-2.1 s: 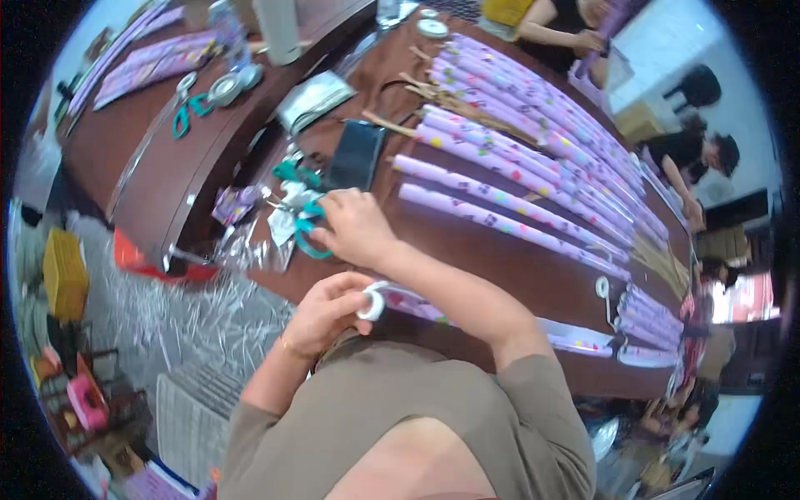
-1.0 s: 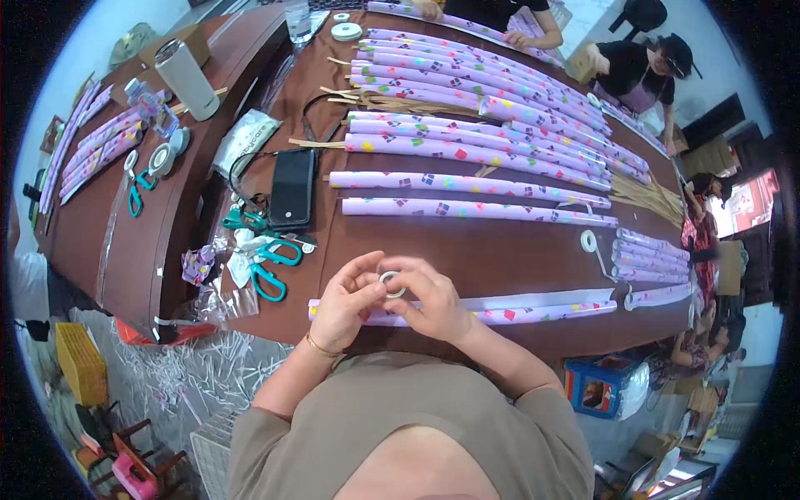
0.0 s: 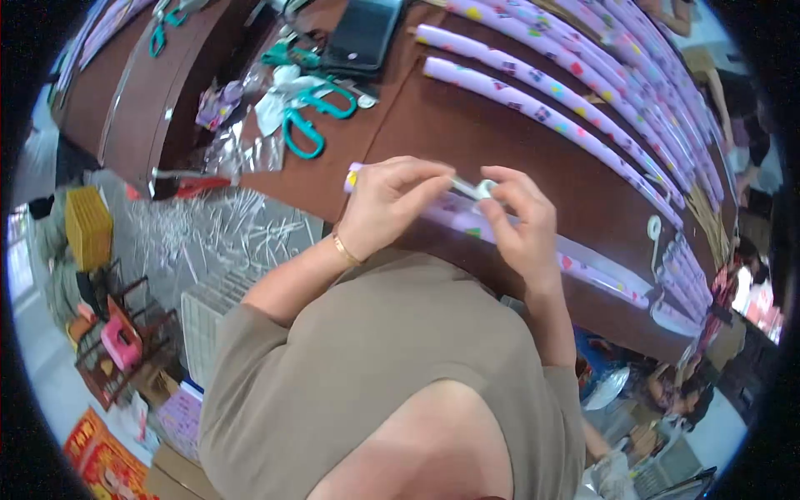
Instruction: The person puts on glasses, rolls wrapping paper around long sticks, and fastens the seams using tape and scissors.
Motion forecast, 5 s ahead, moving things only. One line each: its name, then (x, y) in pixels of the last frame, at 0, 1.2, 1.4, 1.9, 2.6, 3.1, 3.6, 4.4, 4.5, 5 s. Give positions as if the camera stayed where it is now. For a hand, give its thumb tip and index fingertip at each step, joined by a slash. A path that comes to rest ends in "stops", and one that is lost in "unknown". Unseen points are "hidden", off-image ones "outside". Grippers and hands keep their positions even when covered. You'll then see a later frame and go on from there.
small white tape roll: (485, 190) (392, 152) (404, 151) (396, 144) (400, 153) hidden hidden hidden hidden (400, 153)
purple patterned wrapping paper roll: (490, 227) (490, 227) (490, 227) (467, 210) (519, 222) (518, 224) (463, 214) (521, 224) stops
left hand: (440, 180)/(441, 168) (367, 157)/(366, 141) (351, 148)/(339, 126) (386, 190)/(374, 167) (384, 189)/(374, 162) (385, 186)/(372, 164) (385, 187)/(374, 163) (384, 188)/(371, 157) stops
right hand: (485, 204)/(490, 199) (404, 160)/(403, 158) (408, 158)/(413, 156) (406, 145)/(408, 146) (390, 144)/(398, 143) unknown

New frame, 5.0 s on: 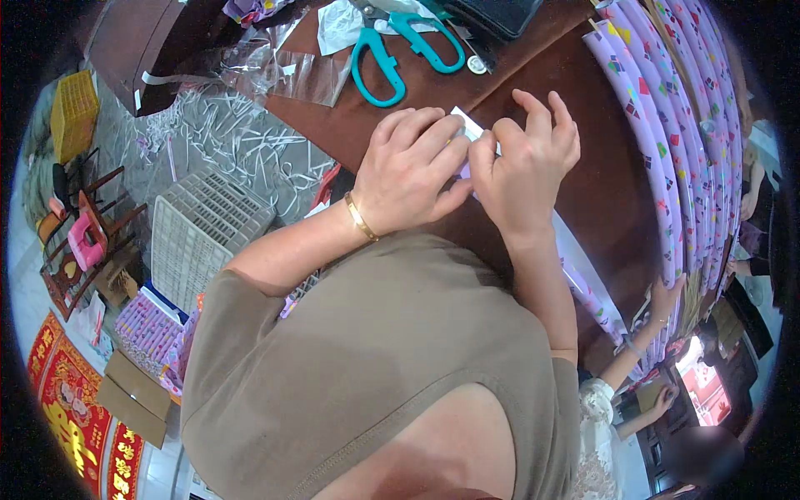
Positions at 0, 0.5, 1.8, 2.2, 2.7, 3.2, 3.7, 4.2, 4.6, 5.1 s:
small white tape roll: (498, 149) hidden hidden (587, 260) (583, 259) (578, 253) (578, 258) (591, 265) (588, 244) (583, 212)
teal-handled scissors: (391, 39) (391, 39) (391, 39) (391, 39) (391, 39) (391, 39) (391, 39) (391, 39) (391, 39) (376, 56)
purple patterned wrapping paper roll: (558, 247) (526, 210) (549, 235) (548, 239) (553, 241) (561, 251) (557, 251) (560, 250) (553, 237) (635, 342)
left hand: (461, 178)/(464, 139) (469, 177)/(467, 140) (514, 214)/(518, 178) (516, 214)/(520, 179) (510, 210)/(520, 179) (516, 220)/(539, 186) (532, 248)/(557, 233) (544, 262)/(569, 234) (554, 229)/(557, 216) (557, 221)/(552, 210)
right hand: (491, 133)/(501, 136) (537, 181)/(550, 200) (563, 216)/(576, 230) (583, 242)/(591, 258) (579, 243)/(587, 258) (575, 240)/(585, 253) (578, 246)/(586, 256) (590, 252)/(595, 259) (602, 176)/(610, 168) (382, 70)/(431, 36)

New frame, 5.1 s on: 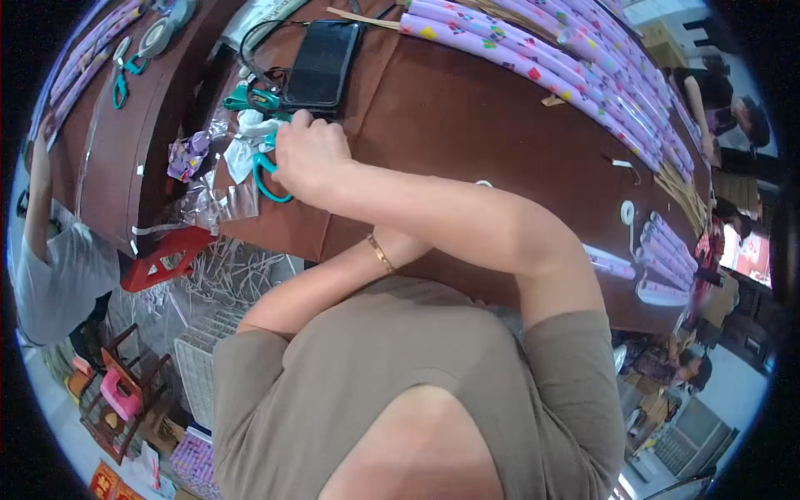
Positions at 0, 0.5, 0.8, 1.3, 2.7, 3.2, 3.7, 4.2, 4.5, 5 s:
small white tape roll: (484, 184) (484, 184) (484, 184) (491, 189) (449, 131) stops
teal-handled scissors: (269, 169) (296, 175) (532, 170) (547, 249) (537, 171) (524, 186) stops
purple patterned wrapping paper roll: (605, 261) (536, 236) (497, 235) (495, 238) (474, 239) (458, 232) (418, 233) (415, 232) stops
left hand: (455, 210)/(447, 204) (446, 226)/(447, 207) (458, 215)/(464, 203) (484, 196)/(484, 192) (435, 234)/(441, 211) (370, 215)/(357, 183) (339, 182)/(334, 180) (335, 180)/(329, 176) (337, 183)/(330, 180) (336, 188)/(334, 182)
right hand: (278, 176)/(296, 136) (320, 198)/(339, 165) (523, 210)/(517, 161) (540, 276)/(563, 253) (504, 210)/(526, 173) (526, 194)/(539, 155) (353, 171)/(353, 164) (352, 172)/(352, 167) (348, 171)/(348, 167) (346, 180)/(347, 174)

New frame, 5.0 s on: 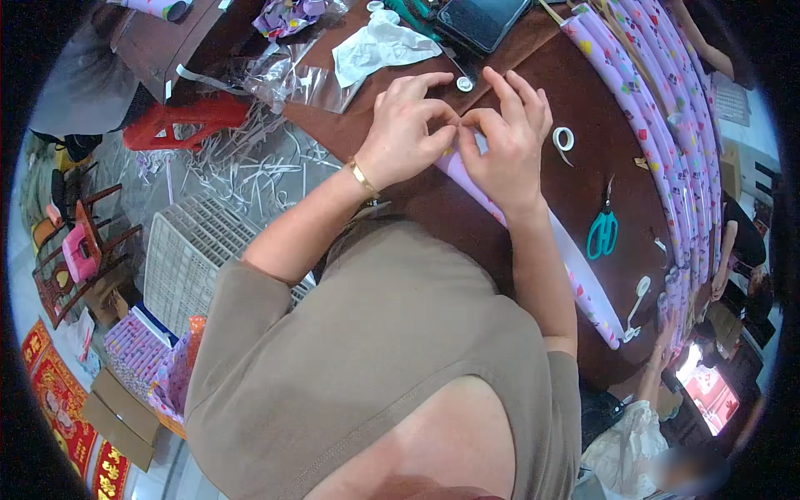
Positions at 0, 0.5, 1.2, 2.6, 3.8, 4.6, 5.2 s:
purple patterned wrapping paper roll: (500, 212) (503, 214) (503, 214) (504, 213) (505, 211) (555, 250) (552, 237)
white tape backing strip: hidden hidden hidden hidden (482, 131) (577, 226) (528, 361)
left hand: (451, 130)/(449, 123) (450, 131)/(450, 125) (454, 127)/(450, 123) (453, 130)/(452, 125) (460, 119)/(454, 115) (475, 189)/(479, 172) (481, 174)/(482, 155)
right hand: (467, 128)/(473, 124) (470, 127)/(473, 124) (472, 128)/(474, 125) (475, 126)/(476, 124) (494, 129)/(497, 128) (616, 254)/(619, 250) (557, 353)/(558, 356)

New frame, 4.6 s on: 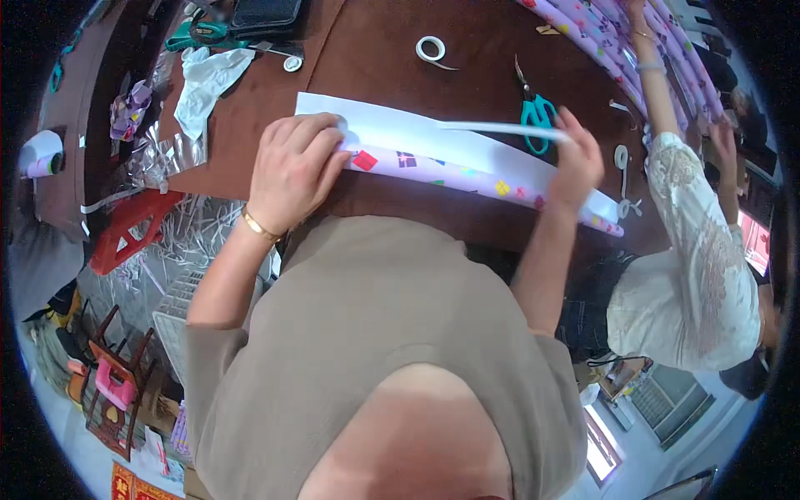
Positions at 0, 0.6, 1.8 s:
small white tape roll: (430, 49) (430, 49) (458, 96)
purple patterned wrapping paper roll: (469, 167) (456, 155) (434, 176)
white tape backing strip: (500, 127) (531, 285) hidden
left hand: (345, 154)/(337, 137) (343, 137)/(334, 118) (425, 144)/(415, 116)
right hand: (560, 135)/(562, 130) (558, 264)/(561, 267) (453, 88)/(456, 70)

